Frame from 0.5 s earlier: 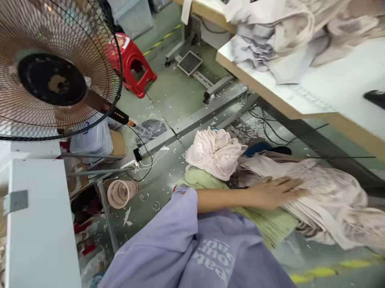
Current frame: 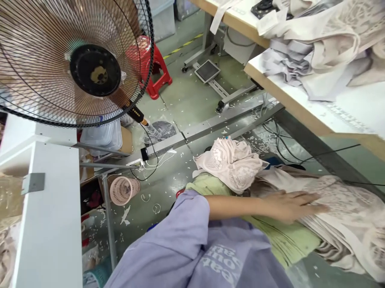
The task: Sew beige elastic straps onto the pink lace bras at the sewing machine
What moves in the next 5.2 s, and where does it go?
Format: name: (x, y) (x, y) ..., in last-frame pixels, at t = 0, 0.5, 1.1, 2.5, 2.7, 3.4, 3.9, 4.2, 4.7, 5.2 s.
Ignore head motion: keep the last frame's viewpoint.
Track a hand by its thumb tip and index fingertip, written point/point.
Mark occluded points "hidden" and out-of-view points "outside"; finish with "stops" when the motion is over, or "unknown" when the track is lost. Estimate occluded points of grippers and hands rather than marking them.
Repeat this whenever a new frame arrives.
pink lace bra: (230, 162) (238, 158) (329, 275) (384, 287) (377, 277) (382, 237) (376, 243) (382, 244) (381, 245) (378, 240)
left hand: (292, 210)/(326, 207) (241, 157)/(234, 151) unknown

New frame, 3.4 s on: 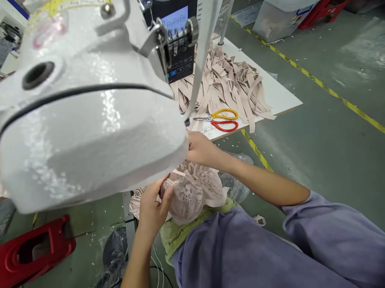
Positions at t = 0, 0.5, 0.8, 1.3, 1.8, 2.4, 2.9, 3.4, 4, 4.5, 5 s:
pink lace bra: (191, 190) (193, 200) (193, 199) (193, 199) (192, 196) (188, 194) stops
left hand: (169, 187)/(168, 173) (176, 190)/(181, 178) (172, 183)/(176, 173) (172, 183)/(175, 173) (172, 181)/(176, 173) (162, 183)/(163, 177) (165, 181)/(166, 175) (166, 183)/(168, 174) (163, 180)/(163, 170) (165, 179)/(169, 169) (164, 181)/(167, 172)
right hand: (173, 150)/(177, 152) (170, 150)/(167, 153) (167, 150)/(163, 150) (171, 149)/(169, 152) (169, 149)/(169, 149) (165, 149)/(166, 148) (167, 148)/(166, 147) (170, 149)/(169, 149) (169, 140)/(169, 138) (174, 44)/(184, 34) (182, 92)/(185, 105)

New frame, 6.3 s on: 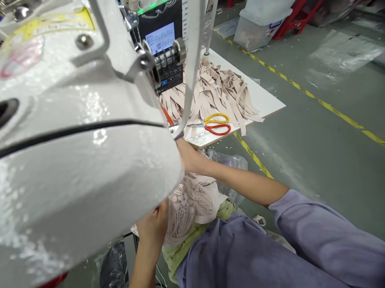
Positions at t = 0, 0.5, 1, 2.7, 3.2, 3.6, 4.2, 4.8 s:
pink lace bra: (191, 204) (189, 202) (190, 200) (190, 210) (196, 231) (198, 231) (194, 236) (190, 254)
left hand: (162, 193)/(162, 181) (153, 193)/(150, 188) (155, 190)/(155, 194) (143, 214)/(131, 209) (189, 228)/(189, 223) (182, 224)/(186, 222) (180, 236)/(185, 235) (175, 234)/(169, 233)

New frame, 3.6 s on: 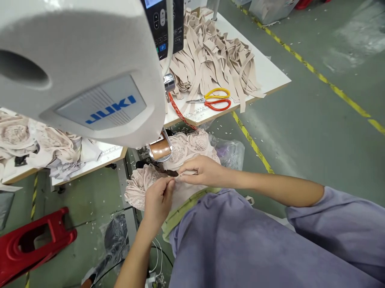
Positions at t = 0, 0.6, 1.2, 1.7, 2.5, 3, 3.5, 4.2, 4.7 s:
pink lace bra: (185, 188) (181, 189) (176, 201) (180, 204) (176, 188) (183, 183) (182, 183) (176, 166) (172, 166)
left hand: (172, 183)/(176, 182) (169, 190)/(173, 189) (164, 187)/(160, 188) (160, 193)/(162, 193) (161, 177)/(165, 175) (170, 177)/(172, 176) (170, 175)/(174, 176) (149, 167)/(158, 155) (144, 164)/(155, 152)
right hand: (180, 177)/(179, 178) (180, 196)/(178, 198) (165, 192)/(161, 196) (169, 193)/(170, 200) (170, 179)/(164, 179) (179, 170)/(178, 175) (179, 176)/(175, 177) (163, 146)/(173, 150) (166, 149)/(159, 148)

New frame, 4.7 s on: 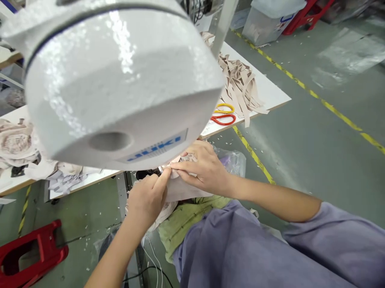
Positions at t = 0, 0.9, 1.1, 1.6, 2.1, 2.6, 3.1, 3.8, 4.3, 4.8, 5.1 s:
pink lace bra: (186, 186) (196, 174) (197, 173) (199, 172) (194, 175) (203, 196) (168, 218) (190, 206) (205, 195) (204, 205) (201, 206)
red and yellow scissors: (219, 115) (219, 115) (219, 115) (219, 115) (219, 115) (219, 115) (219, 115) (219, 115) (219, 115) (231, 122) (240, 127)
left hand: (156, 181)/(167, 169) (165, 177)/(169, 162) (164, 177)/(168, 162) (168, 176)/(171, 166) (162, 177)/(164, 165) (179, 190)/(182, 190) (139, 210)/(144, 212) (164, 197)/(170, 193) (170, 186)/(171, 200) (171, 187)/(177, 194) (169, 187)/(175, 190)
right hand: (180, 167)/(173, 166) (179, 153)/(166, 148) (178, 153)/(165, 149) (180, 151)/(166, 146) (179, 155)/(165, 147) (194, 194)/(196, 197) (146, 198)/(147, 198) (170, 192)/(166, 186) (213, 131)/(203, 128) unknown

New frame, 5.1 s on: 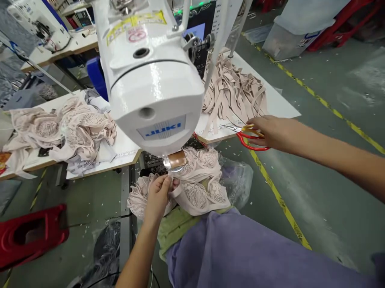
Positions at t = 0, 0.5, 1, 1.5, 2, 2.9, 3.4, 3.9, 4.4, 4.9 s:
pink lace bra: (197, 197) (193, 194) (191, 193) (187, 196) (192, 185) (208, 188) (197, 164) (197, 162) (198, 163) (194, 163)
red and yellow scissors: (245, 134) (205, 189) (205, 189) (193, 190) (217, 175) (223, 117) stops
left hand: (171, 176)/(176, 181) (171, 176)/(177, 180) (171, 177)/(174, 186) (172, 179)/(175, 185) (162, 179)/(164, 176) (189, 171)/(191, 187) (176, 165)/(176, 159) (175, 163)/(176, 159) (174, 164)/(174, 159) (172, 167)/(174, 161)
right hand: (250, 139)/(249, 126) (207, 196)/(202, 182) (207, 192)/(198, 181) (195, 194)/(188, 182) (215, 175)/(212, 167) (198, 162)/(197, 168) (180, 139)/(182, 139) (179, 138)/(177, 136) (177, 138)/(178, 137) (179, 139)/(180, 139)

